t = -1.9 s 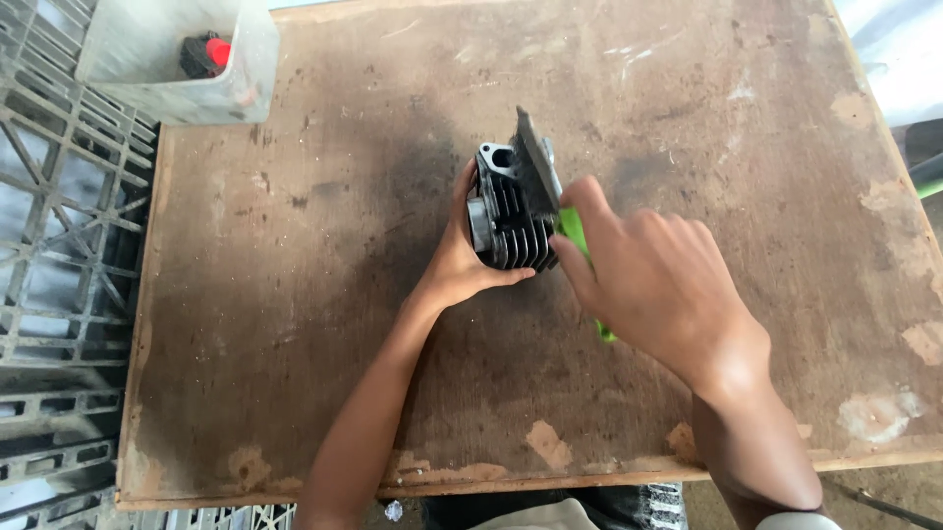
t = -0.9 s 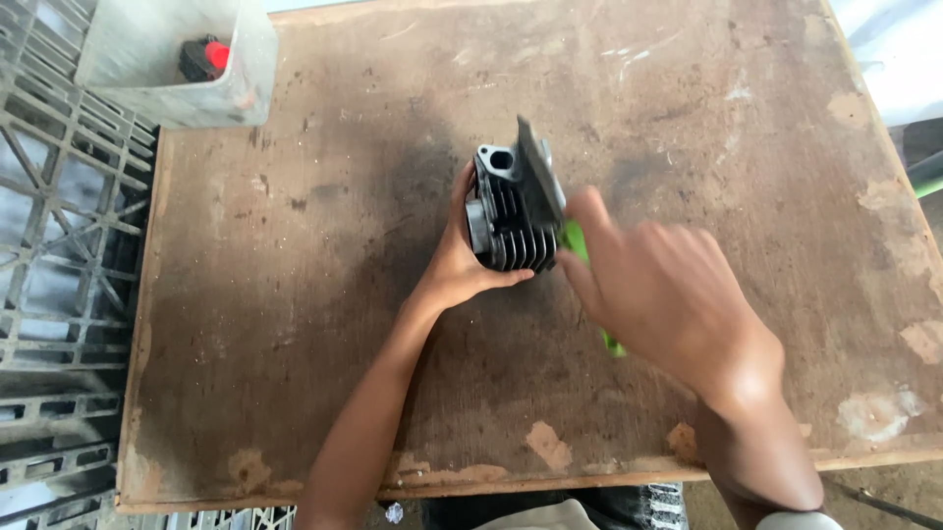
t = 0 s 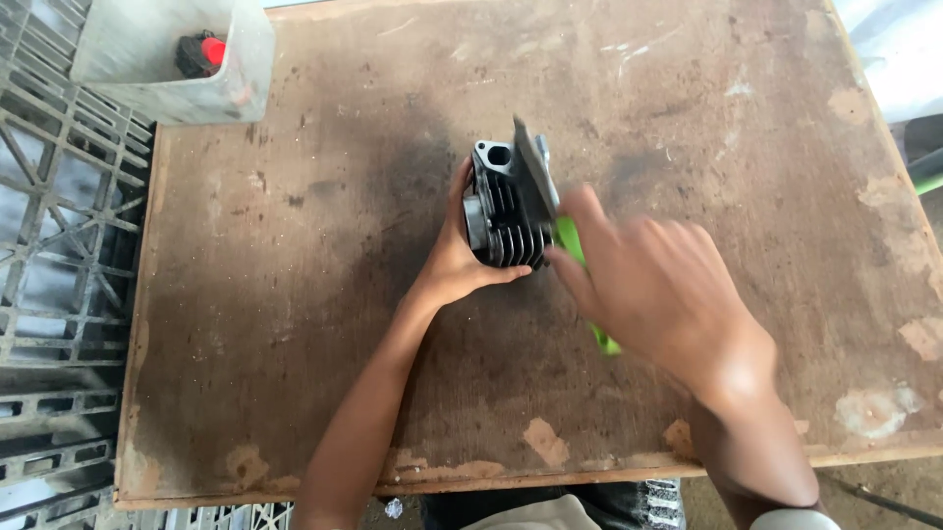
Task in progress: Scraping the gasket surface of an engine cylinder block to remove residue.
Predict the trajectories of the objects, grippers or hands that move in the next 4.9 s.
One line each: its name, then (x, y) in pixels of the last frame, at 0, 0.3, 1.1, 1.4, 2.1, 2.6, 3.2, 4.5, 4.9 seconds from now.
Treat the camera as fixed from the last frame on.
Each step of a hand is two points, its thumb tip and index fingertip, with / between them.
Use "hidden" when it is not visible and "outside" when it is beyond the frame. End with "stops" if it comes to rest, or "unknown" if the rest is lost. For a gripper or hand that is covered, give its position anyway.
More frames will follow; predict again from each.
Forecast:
green-handled wire brush: (566, 233) (565, 240) (565, 238) (564, 231) (560, 252) (557, 242) (553, 254) (550, 251) (551, 233)
right hand: (557, 245)/(579, 213) (556, 253)/(575, 217) (567, 254)/(587, 227) (562, 245)/(582, 215) (561, 267)/(557, 205) (560, 256)/(557, 192) (554, 274)/(557, 217) (541, 278)/(554, 214) (541, 261)/(558, 177)

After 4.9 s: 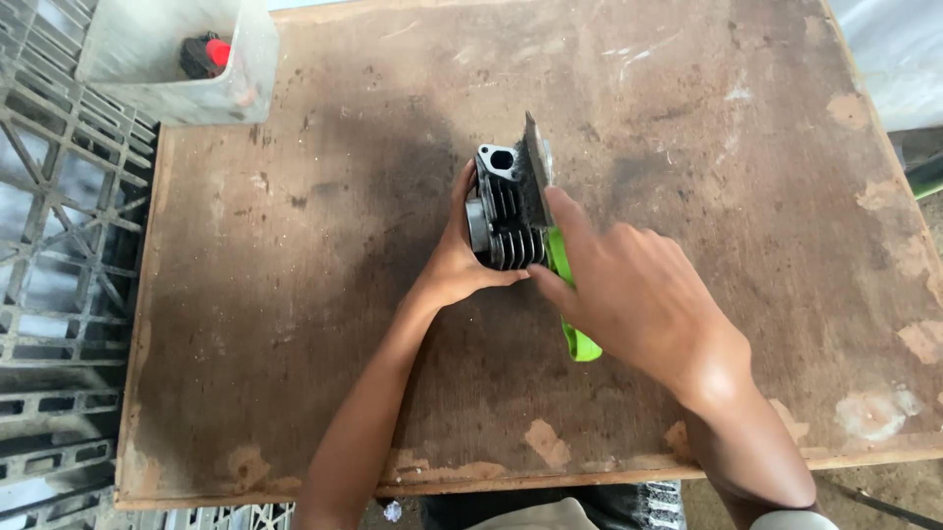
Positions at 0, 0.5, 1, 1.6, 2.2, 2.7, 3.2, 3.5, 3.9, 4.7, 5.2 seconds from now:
green-handled wire brush: (556, 238) (554, 275) (558, 246) (555, 249) (557, 267) (561, 245) (559, 272) (558, 267) (559, 263) (561, 245) (559, 272)
right hand: (545, 266)/(563, 183) (546, 306)/(555, 229) (552, 274)/(568, 188) (553, 269)/(556, 198) (554, 293)/(561, 219) (564, 272)/(573, 198) (555, 298)/(562, 225) (554, 289)/(563, 216) (552, 284)/(561, 221) (558, 269)/(571, 194) (551, 300)/(561, 223)

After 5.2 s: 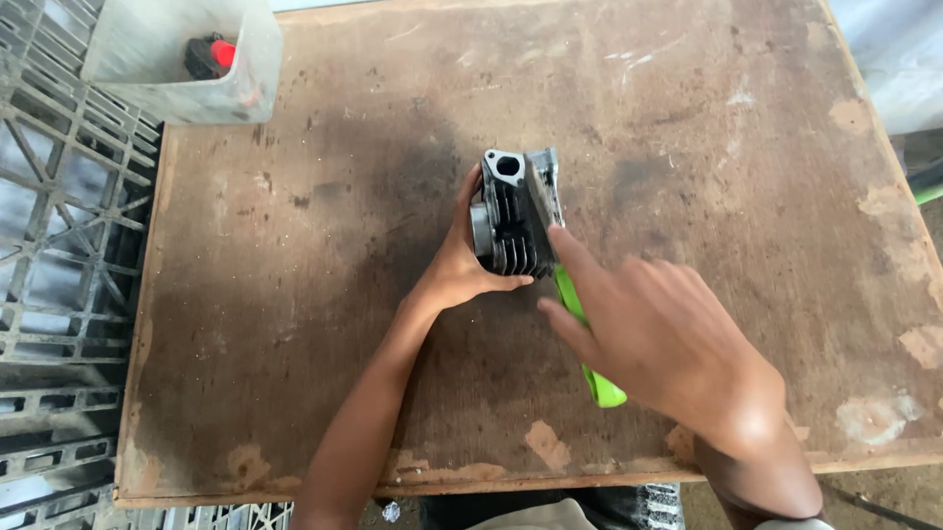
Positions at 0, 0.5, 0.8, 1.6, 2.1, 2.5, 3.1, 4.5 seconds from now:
green-handled wire brush: (561, 275) (562, 248) (559, 256) (563, 282) (563, 250) (566, 274) (566, 258) (571, 275)
right hand: (553, 303)/(564, 226) (558, 275)/(566, 197) (555, 283)/(565, 207) (557, 307)/(564, 228) (560, 273)/(566, 201) (562, 293)/(568, 234) (573, 276)/(574, 225) (575, 304)/(586, 255)

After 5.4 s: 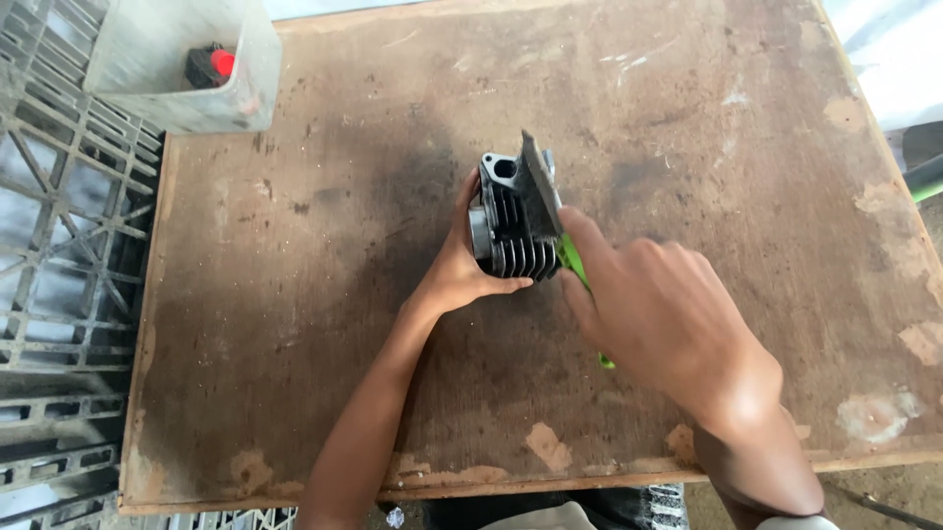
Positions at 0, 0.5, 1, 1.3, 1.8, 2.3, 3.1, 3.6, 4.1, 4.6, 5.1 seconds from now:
green-handled wire brush: (567, 247) (566, 267) (568, 241) (572, 244) (560, 244) (563, 240) (561, 244) (558, 258) (570, 261) (554, 270) (551, 261)
right hand: (578, 269)/(578, 209) (576, 287)/(573, 229) (578, 244)/(594, 253) (577, 261)/(579, 231) (569, 278)/(549, 247) (563, 286)/(543, 262) (556, 292)/(526, 260) (598, 309)/(539, 258) (653, 317)/(556, 254) (604, 354)/(533, 271) (602, 332)/(528, 282)

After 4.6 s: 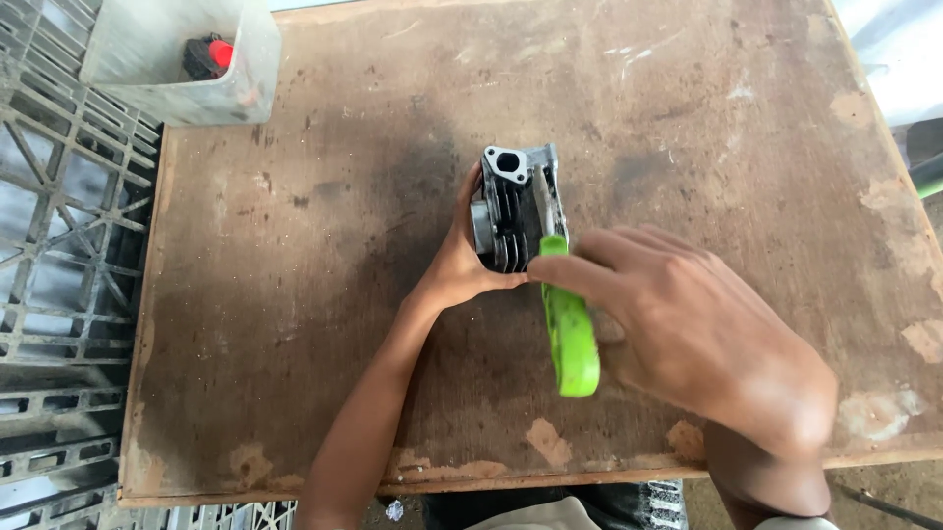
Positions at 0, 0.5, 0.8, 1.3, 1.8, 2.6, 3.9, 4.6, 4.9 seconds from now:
green-handled wire brush: (557, 266) (553, 258) (550, 250) (562, 258) (564, 246) (565, 245) (552, 239) (554, 244) (560, 233)
right hand: (607, 351)/(536, 268) (605, 329)/(530, 279) (619, 321)/(530, 268) (616, 336)/(539, 261) (602, 312)/(542, 236) (590, 294)/(552, 245) (602, 268)/(526, 266) (619, 283)/(541, 282) (607, 284)/(548, 269)

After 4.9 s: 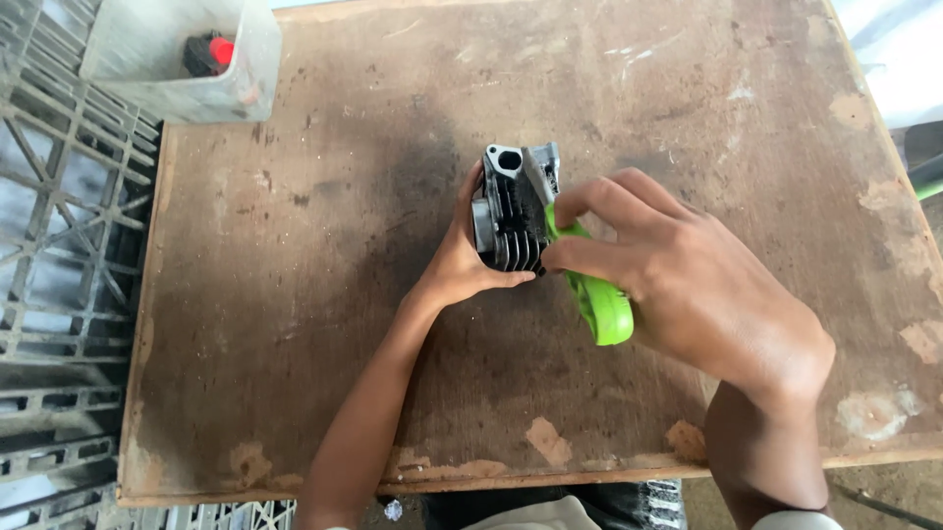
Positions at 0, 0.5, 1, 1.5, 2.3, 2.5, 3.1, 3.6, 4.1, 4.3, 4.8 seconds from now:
green-handled wire brush: (563, 233) (564, 257) (567, 232) (567, 251) (566, 232) (563, 249) (568, 256) (561, 240) (554, 262) (552, 239) (551, 262)
right hand: (608, 284)/(551, 269) (622, 316)/(551, 293) (606, 282)/(548, 260) (627, 289)/(550, 285) (601, 273)/(549, 259) (608, 280)/(550, 281) (609, 296)/(555, 286) (595, 272)/(547, 271) (598, 296)/(536, 286) (597, 279)/(533, 264) (598, 287)/(526, 285)

